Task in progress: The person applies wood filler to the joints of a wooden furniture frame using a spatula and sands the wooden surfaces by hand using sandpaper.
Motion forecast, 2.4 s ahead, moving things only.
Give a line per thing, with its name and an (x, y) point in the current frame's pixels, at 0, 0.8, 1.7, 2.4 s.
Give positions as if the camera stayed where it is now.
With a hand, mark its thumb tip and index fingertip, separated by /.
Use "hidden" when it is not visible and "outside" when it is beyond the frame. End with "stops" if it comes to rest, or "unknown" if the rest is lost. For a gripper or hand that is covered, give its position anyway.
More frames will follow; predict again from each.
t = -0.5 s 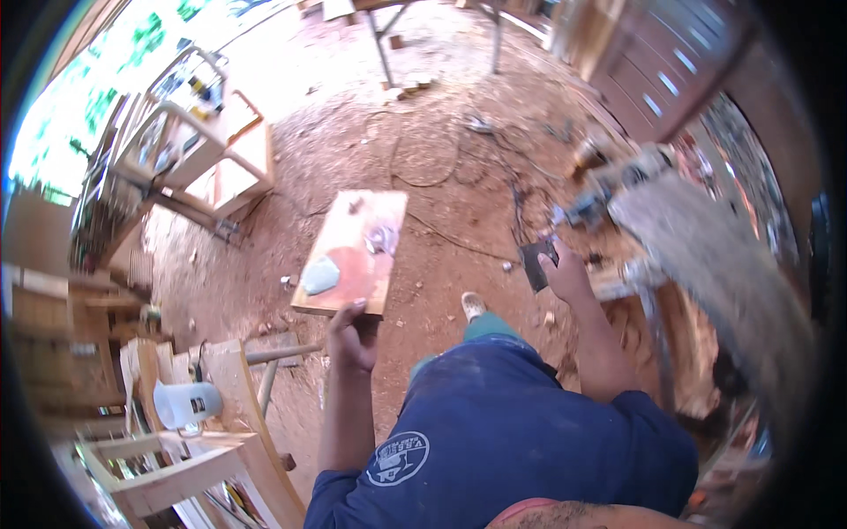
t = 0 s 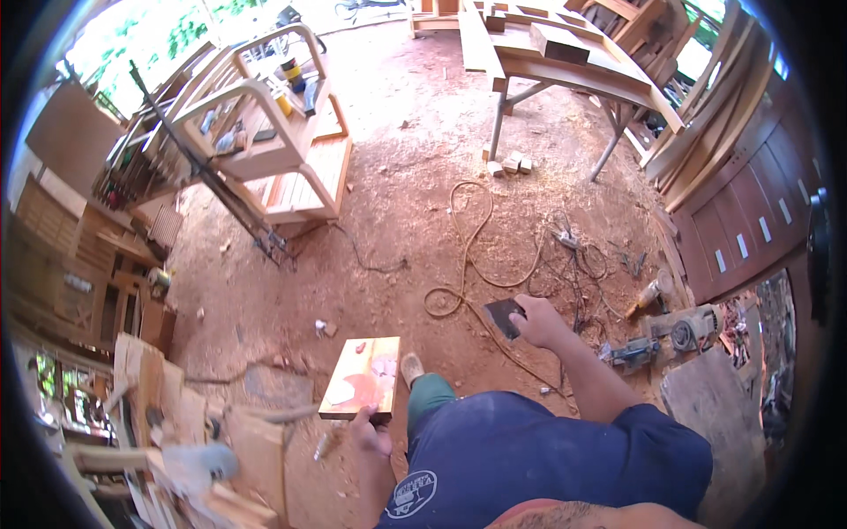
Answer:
small wooden board with filler blobs: (363, 378) (463, 92) (495, 54) (495, 54)
dark flat metal spatula: (506, 317) (557, 160) (522, 73) (522, 53)
left hand: (373, 404)/(371, 396) (446, 109)/(449, 108) (471, 82)/(469, 88) (484, 223)/(484, 231)
right hand: (513, 316)/(518, 308) (563, 155)/(570, 157) (530, 70)/(529, 73) (522, 40)/(522, 38)

